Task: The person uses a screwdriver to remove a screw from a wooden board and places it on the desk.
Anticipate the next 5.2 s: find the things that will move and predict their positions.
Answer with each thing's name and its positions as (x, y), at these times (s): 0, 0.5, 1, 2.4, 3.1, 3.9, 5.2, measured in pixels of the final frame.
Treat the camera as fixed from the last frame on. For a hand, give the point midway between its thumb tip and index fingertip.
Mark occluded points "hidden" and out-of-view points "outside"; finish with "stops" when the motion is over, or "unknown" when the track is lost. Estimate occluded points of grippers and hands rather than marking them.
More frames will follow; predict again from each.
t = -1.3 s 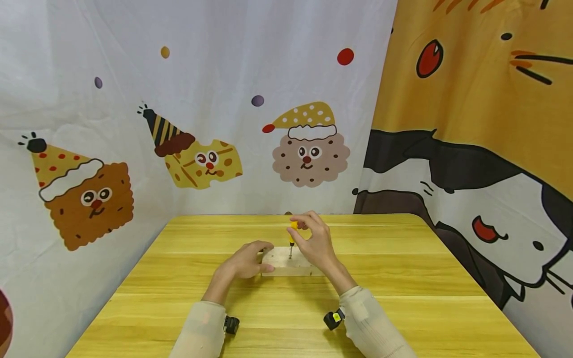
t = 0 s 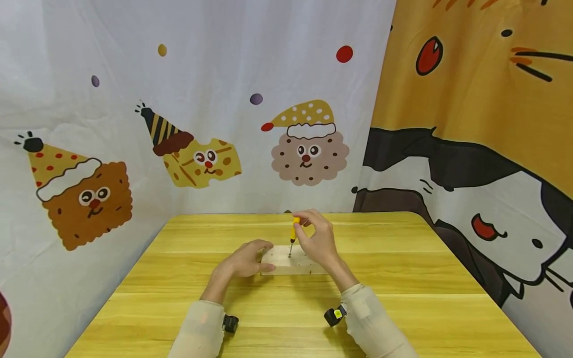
yellow-handled screwdriver: (294, 234) (305, 222) (310, 221) (343, 224) (348, 229) (351, 234) hidden
left hand: (276, 256) (287, 256) (290, 259) (291, 258) (293, 254) (274, 241) unknown
right hand: (294, 220) (310, 211) (318, 209) (356, 217) (361, 223) (364, 229) unknown

